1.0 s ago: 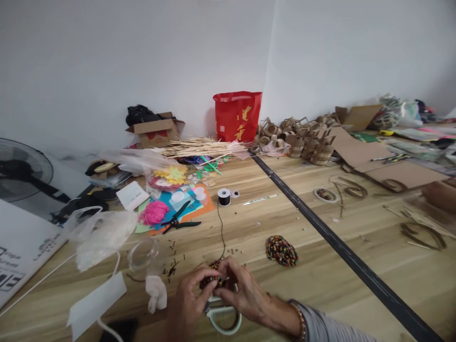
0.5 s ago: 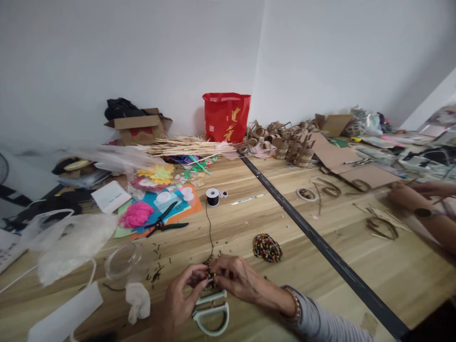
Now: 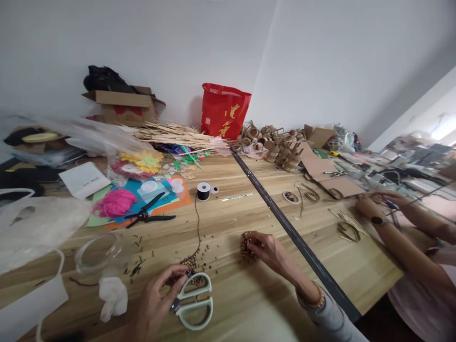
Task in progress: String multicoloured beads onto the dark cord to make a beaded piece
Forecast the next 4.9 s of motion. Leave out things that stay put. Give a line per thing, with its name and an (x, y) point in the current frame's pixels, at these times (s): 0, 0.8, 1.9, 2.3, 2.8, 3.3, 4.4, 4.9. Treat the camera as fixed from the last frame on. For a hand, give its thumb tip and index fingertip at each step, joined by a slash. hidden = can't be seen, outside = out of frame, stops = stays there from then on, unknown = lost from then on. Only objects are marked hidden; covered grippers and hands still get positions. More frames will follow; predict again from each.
heap of loose multicoloured beads: (190, 264) (190, 264) (190, 264) (190, 264) (190, 264) (190, 264) (182, 271) (183, 273)
left hand: (185, 275)/(187, 273) (185, 276)/(187, 276) (184, 273)/(185, 276) (183, 273)/(186, 275) (183, 273)/(186, 276) (183, 273)/(186, 276) (173, 263)/(178, 256) (190, 296)/(191, 293)
right hand: (250, 245)/(247, 245) (252, 243)/(253, 246) (212, 203)/(211, 202) (212, 230)/(213, 233) (215, 268)/(212, 266) (216, 266)/(214, 242) (191, 290)/(185, 257) (190, 299)/(182, 265)

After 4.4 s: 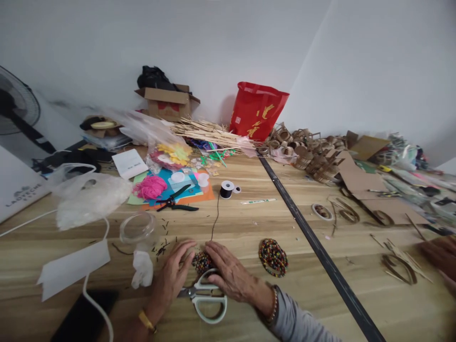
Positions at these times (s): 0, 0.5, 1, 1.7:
left hand: (194, 251)/(198, 246) (207, 287)/(207, 285) (209, 303)/(212, 295) (207, 293)/(212, 293)
right hand: (208, 282)/(205, 248) (207, 290)/(202, 256) (215, 273)/(207, 250) (219, 267)/(210, 246)

